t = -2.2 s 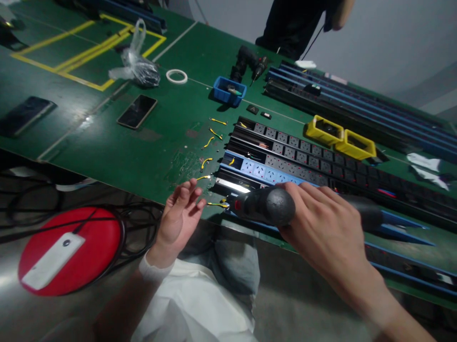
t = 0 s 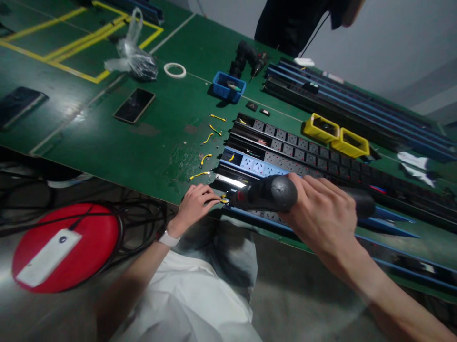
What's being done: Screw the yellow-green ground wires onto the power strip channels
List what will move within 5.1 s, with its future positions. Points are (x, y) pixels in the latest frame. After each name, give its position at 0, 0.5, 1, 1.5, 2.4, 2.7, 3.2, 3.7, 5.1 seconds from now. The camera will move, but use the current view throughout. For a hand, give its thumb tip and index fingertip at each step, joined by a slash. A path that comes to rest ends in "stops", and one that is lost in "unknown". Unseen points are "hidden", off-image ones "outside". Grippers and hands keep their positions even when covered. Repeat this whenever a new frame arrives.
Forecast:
black cordless drill: (283, 194) (281, 191) (283, 190) (290, 195) (287, 193) (289, 192) (277, 197) (279, 185) (284, 187)
right hand: (286, 191)/(289, 195) (282, 194)/(288, 193) (279, 195)/(287, 189) (282, 204)/(289, 201) (283, 201)/(289, 189) (285, 200)/(292, 194) (287, 198)/(286, 199) (284, 202)/(281, 191) (275, 202)/(285, 190)

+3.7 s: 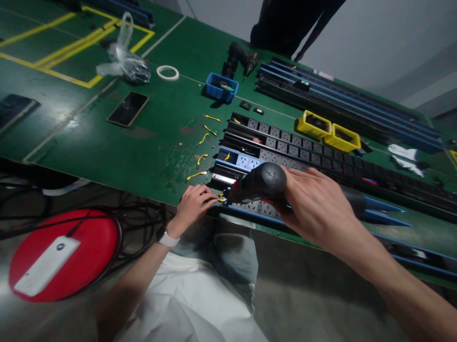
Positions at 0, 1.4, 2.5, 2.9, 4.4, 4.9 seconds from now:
black cordless drill: (273, 181) (277, 183) (272, 184) (264, 196) (264, 189) (262, 184)
right hand: (278, 197)/(275, 187) (269, 198)/(278, 185) (280, 191)/(280, 186) (277, 194)/(273, 195) (281, 199)/(279, 197) (281, 192)/(277, 193)

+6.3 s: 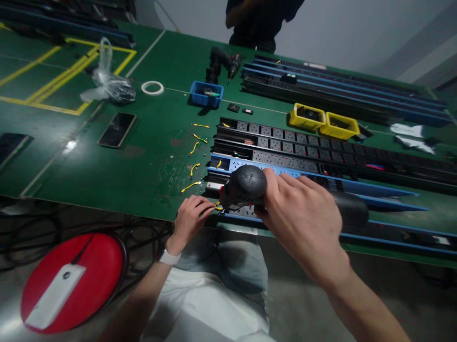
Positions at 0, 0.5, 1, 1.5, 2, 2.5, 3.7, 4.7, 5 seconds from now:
black cordless drill: (253, 186) (257, 191) (257, 194) (235, 191) (250, 190) (229, 207) (248, 194) (240, 196) (243, 191)
right hand: (272, 192)/(267, 192) (269, 204)/(259, 165) (272, 208)/(258, 166) (259, 189)/(243, 165) (267, 190)/(261, 184) (249, 193)/(246, 192) (264, 191)/(260, 178) (260, 189)/(254, 179) (260, 187)/(256, 176)

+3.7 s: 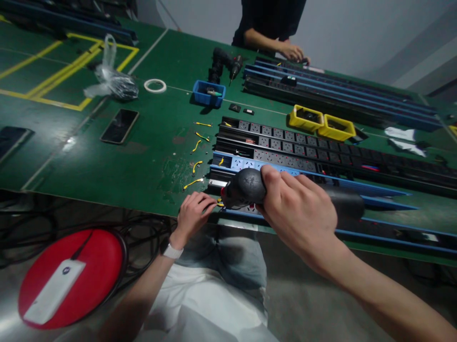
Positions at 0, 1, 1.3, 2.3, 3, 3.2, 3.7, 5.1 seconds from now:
black cordless drill: (252, 188) (245, 190) (247, 185) (253, 187) (260, 183) (259, 183) (257, 184) (256, 189)
left hand: (214, 204)/(214, 203) (214, 203)/(215, 203) (214, 204)/(215, 203) (217, 207)/(215, 204) (216, 207)/(214, 203) (214, 206)/(214, 203) (213, 204)/(214, 202) (197, 184)/(197, 184)
right hand: (268, 185)/(264, 173) (264, 183)/(259, 174) (265, 182)/(260, 171) (268, 186)/(266, 172) (273, 185)/(273, 168) (274, 184)/(271, 167) (273, 185)/(267, 168) (274, 184)/(268, 170)

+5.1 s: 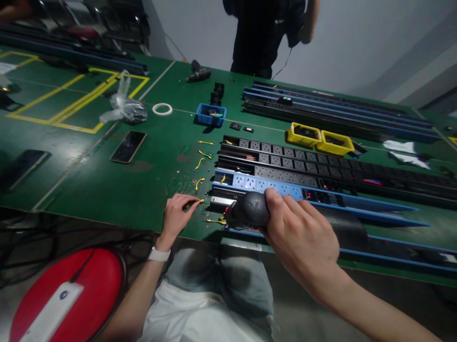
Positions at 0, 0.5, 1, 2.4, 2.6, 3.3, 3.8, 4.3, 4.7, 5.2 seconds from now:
black cordless drill: (257, 211) (260, 208) (264, 208) (267, 207) stops
yellow-green ground wire: (194, 202) (200, 201) (202, 199) (208, 198) (207, 198) (191, 197) hidden hidden hidden hidden
left hand: (199, 202)/(200, 201) (205, 202)/(206, 200) (204, 200)/(206, 198) (208, 199)/(209, 197) (208, 199)/(209, 197) (190, 195)/(199, 197) (188, 202)/(188, 217) (191, 199)/(190, 213) (196, 199)/(193, 214) (199, 199)/(199, 208)

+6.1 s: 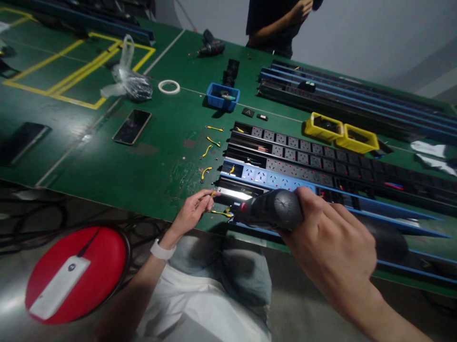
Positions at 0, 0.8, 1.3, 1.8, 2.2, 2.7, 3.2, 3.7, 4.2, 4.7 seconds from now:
left hand: (211, 196)/(218, 196) (209, 195)/(214, 199) (212, 192)/(218, 195) (215, 189)/(217, 184) (215, 188)/(215, 187) (215, 189)/(216, 188) (215, 189)/(216, 186) (215, 189)/(216, 188) (216, 189)/(216, 188) (215, 188)/(216, 184)
right hand: (297, 207)/(296, 196) (299, 207)/(296, 194) (299, 208)/(296, 196) (296, 207)/(296, 194) (297, 201)/(293, 193) (296, 198)/(294, 188) (295, 202)/(292, 190) (295, 201)/(291, 189) (293, 201)/(292, 188) (296, 202)/(292, 187)

